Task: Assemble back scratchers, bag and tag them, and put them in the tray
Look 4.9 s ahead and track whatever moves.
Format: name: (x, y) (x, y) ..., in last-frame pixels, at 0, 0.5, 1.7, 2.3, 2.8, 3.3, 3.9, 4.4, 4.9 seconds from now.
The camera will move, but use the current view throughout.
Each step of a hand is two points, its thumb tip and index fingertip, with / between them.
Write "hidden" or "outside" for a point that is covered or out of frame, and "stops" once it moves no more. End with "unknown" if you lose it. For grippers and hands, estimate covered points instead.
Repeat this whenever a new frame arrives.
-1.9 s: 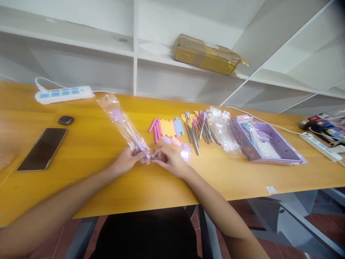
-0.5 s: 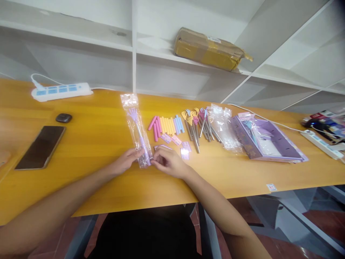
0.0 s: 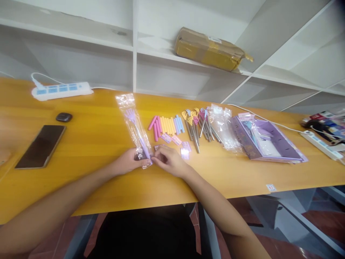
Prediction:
purple back scratcher in clear bag: (137, 133) (138, 134) (139, 136) (140, 136) (140, 136) (157, 163) (154, 193) (154, 194) (154, 197)
left hand: (152, 162)/(149, 162) (151, 164)/(150, 162) (152, 164)/(153, 158) (152, 164)/(152, 161) (150, 164)/(153, 159) (151, 186)/(154, 183) (145, 150)/(145, 148) (146, 150)/(146, 146) (145, 146)/(143, 148)
right hand: (153, 158)/(159, 161) (152, 160)/(157, 163) (152, 159)/(159, 167) (153, 158)/(159, 167) (154, 158)/(161, 166) (156, 151)/(158, 154) (150, 184)/(152, 183) (167, 148)/(170, 146) (167, 147)/(170, 146)

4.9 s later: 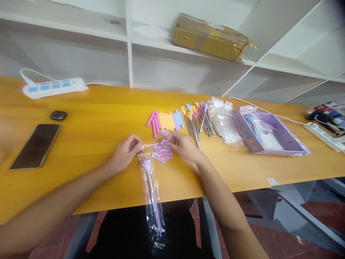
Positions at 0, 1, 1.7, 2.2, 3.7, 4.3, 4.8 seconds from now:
small pink and purple paper tag: (165, 134) (157, 140) (157, 139) (156, 141) (153, 153) stops
left hand: (142, 144)/(141, 145) (142, 148)/(149, 143) (142, 149)/(151, 144) (142, 149)/(151, 144) (142, 150)/(152, 144) (142, 149)/(153, 144) (143, 149)/(151, 140)
right hand: (166, 143)/(169, 142) (161, 142)/(163, 140) (161, 143)/(161, 141) (162, 143)/(160, 138) (162, 148)/(155, 148) (162, 144)/(156, 143) (159, 145)/(157, 137)

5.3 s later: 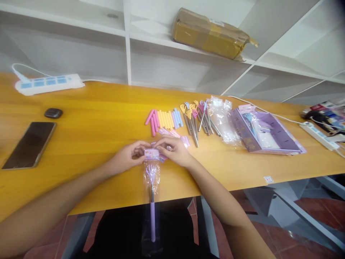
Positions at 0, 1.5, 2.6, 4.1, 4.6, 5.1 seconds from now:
purple back scratcher in clear bag: (152, 199) (152, 199) (149, 200) (282, 115) (256, 127) (258, 124)
small pink and purple paper tag: (151, 154) (149, 155) (144, 156) (301, 82) (248, 107) hidden
left hand: (147, 158)/(151, 148) (149, 158)/(147, 153) (145, 161)/(147, 153) (141, 150)/(146, 151) (143, 154)/(148, 154) (143, 156)/(147, 156)
right hand: (157, 147)/(155, 148) (152, 158)/(158, 152) (153, 166)/(152, 158) (280, 101)/(279, 110) (251, 122)/(255, 121) (242, 103)/(238, 101)

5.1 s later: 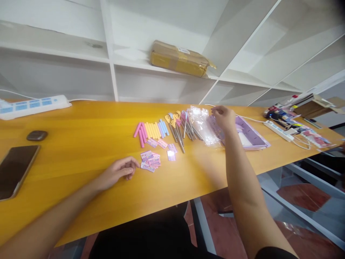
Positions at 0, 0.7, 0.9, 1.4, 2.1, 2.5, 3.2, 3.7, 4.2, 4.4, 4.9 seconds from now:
telescopic back scratcher with pink claw: (180, 129) (180, 129) (180, 129) (182, 130) (142, 127) (133, 131) (137, 173) (169, 141) (152, 151) (150, 152) (146, 154)
pink handle grip: (137, 130) (137, 130) (137, 130) (137, 130) (137, 130) (135, 132) (129, 159) (127, 166) (124, 171) stops
left hand: (134, 169)/(138, 169) (135, 170)/(137, 170) (136, 171)/(138, 171) (136, 172)/(138, 173) (136, 176)/(138, 176) (136, 174)/(138, 174) (133, 164)/(134, 166) (134, 162)/(130, 169) (127, 168)/(124, 176) stops
right hand: (214, 112)/(211, 110) (193, 126)/(191, 126) (189, 125)/(189, 126) (180, 131)/(183, 132) (142, 128)/(140, 127) (134, 133)/(134, 135) (138, 165)/(131, 166) (178, 129)/(169, 138) (156, 138)/(154, 147) (156, 139)/(153, 148) (151, 146)/(150, 153)

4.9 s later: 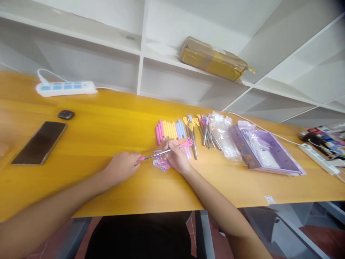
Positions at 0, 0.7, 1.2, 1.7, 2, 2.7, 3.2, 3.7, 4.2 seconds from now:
telescopic back scratcher with pink claw: (168, 150) (166, 153) (166, 151) (168, 154) (167, 155) (162, 160) (163, 161) (158, 164) (156, 165)
pink handle grip: (135, 161) (135, 161) (135, 159) (136, 165) (137, 166) (137, 165) (140, 171) stops
left hand: (137, 160)/(136, 165) (137, 159)/(137, 164) (138, 158)/(137, 164) (140, 165)/(135, 170) (139, 165)/(135, 172) (138, 167)/(134, 172) (142, 174)/(137, 174) (144, 175)/(138, 176) (143, 176)/(138, 176)
right hand: (169, 143)/(166, 150) (165, 148)/(162, 155) (169, 146)/(159, 144) (183, 137)/(166, 139) (182, 139)/(166, 145) (172, 145)/(155, 154) (182, 144)/(160, 149) (174, 147)/(155, 157) (169, 150)/(153, 162)

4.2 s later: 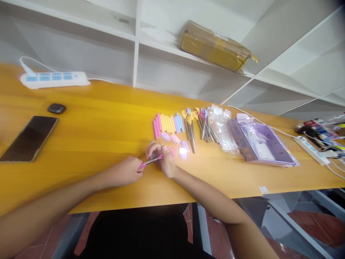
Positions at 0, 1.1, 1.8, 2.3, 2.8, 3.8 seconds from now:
telescopic back scratcher with pink claw: (154, 160) (152, 161) (153, 155) (161, 139) (190, 130) (162, 133)
pink handle grip: (139, 168) (138, 170) (136, 159) (127, 143) (105, 129) (121, 145)
left hand: (140, 171)/(135, 171) (139, 173)/(135, 172) (137, 159)/(135, 167) (128, 145)/(127, 149) (111, 129)/(108, 135) (122, 142)/(122, 148)
right hand: (166, 145)/(150, 157) (159, 149)/(147, 163) (167, 144)/(148, 152) (191, 125)/(174, 132) (269, 124)/(272, 121) (208, 107)/(189, 114)

